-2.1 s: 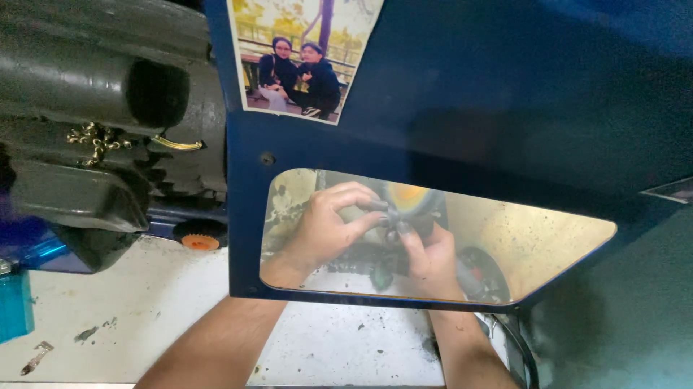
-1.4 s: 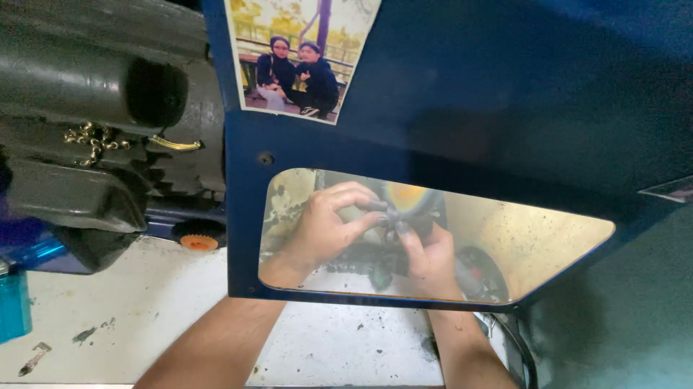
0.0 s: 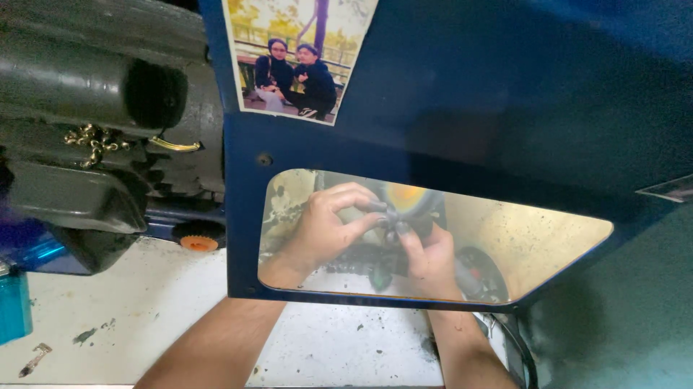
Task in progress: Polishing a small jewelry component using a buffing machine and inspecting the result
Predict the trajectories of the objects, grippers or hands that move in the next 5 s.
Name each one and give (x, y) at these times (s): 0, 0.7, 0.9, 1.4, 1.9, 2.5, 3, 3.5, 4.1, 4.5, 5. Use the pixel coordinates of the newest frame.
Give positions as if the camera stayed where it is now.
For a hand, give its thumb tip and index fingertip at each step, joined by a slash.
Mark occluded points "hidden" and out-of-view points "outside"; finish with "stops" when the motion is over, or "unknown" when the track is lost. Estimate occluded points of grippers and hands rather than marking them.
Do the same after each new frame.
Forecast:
thin gold chain: (390, 218) (390, 219) (389, 217) (390, 228) (385, 283) (383, 333) (359, 383) (388, 366) (336, 362) (343, 355) outside
left hand: (388, 214)/(382, 210) (388, 213)/(384, 210) (387, 211)/(381, 207) (380, 238)/(381, 213) (373, 267)/(391, 255) (324, 330)/(326, 323) outside/(362, 334) (325, 386)/(328, 370) (308, 378)/(315, 355) (328, 366)/(330, 351) outside
right hand: (399, 225)/(397, 238) (398, 229)/(395, 238) (396, 231)/(391, 229) (386, 244)/(382, 237) (392, 318)/(396, 304) (459, 345)/(474, 336) (405, 388)/(412, 376) (467, 368)/(479, 341) (412, 351)/(420, 341) (423, 341)/(430, 338) (426, 336)/(432, 322)

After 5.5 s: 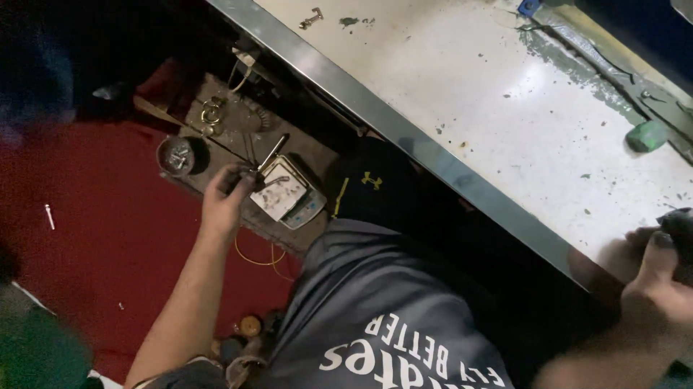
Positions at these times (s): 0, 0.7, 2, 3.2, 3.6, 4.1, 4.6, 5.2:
left hand: (251, 178)/(249, 172) (241, 204)/(240, 198) (224, 238)/(224, 241) (274, 212)/(273, 191) (281, 212)/(265, 187) (282, 209)/(270, 196) (271, 196)/(261, 184) outside
right hand: (663, 234)/(644, 237) (665, 238)/(673, 229) (638, 236)/(644, 224) (640, 232)/(644, 220) (646, 234)/(650, 218) (644, 233)/(653, 220) (641, 231)/(650, 215) (619, 244)/outside

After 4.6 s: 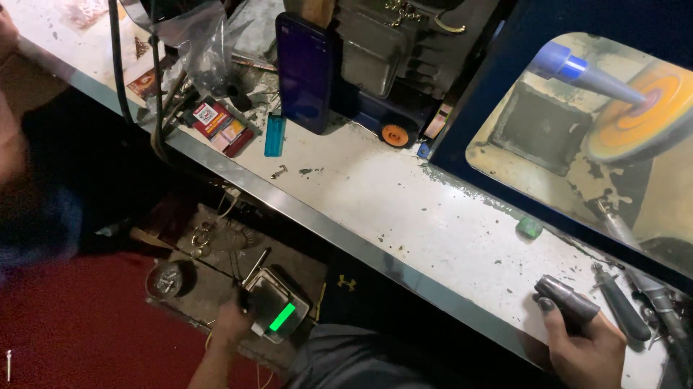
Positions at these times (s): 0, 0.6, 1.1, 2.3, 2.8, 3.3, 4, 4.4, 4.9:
thin gold chain: hidden (476, 304) (530, 270) (508, 257) (525, 255) (514, 258) (511, 283) (437, 280) (264, 249)
left hand: (255, 309)/(246, 298) (484, 313)/(494, 317) (477, 236)/(492, 239) (479, 273)/(491, 260) (484, 272)/(515, 245) (479, 266)/(495, 254) (506, 300)/(519, 274) (427, 281)/(436, 271) (266, 262)/(261, 256)
right hand: (548, 302)/(551, 288) (506, 315)/(558, 251) (555, 318)/(563, 306) (517, 288)/(524, 268) (536, 285)/(549, 261) (502, 289)/(522, 259) (509, 303)/(540, 269) (521, 290)/(527, 276) (507, 290)/(520, 271)

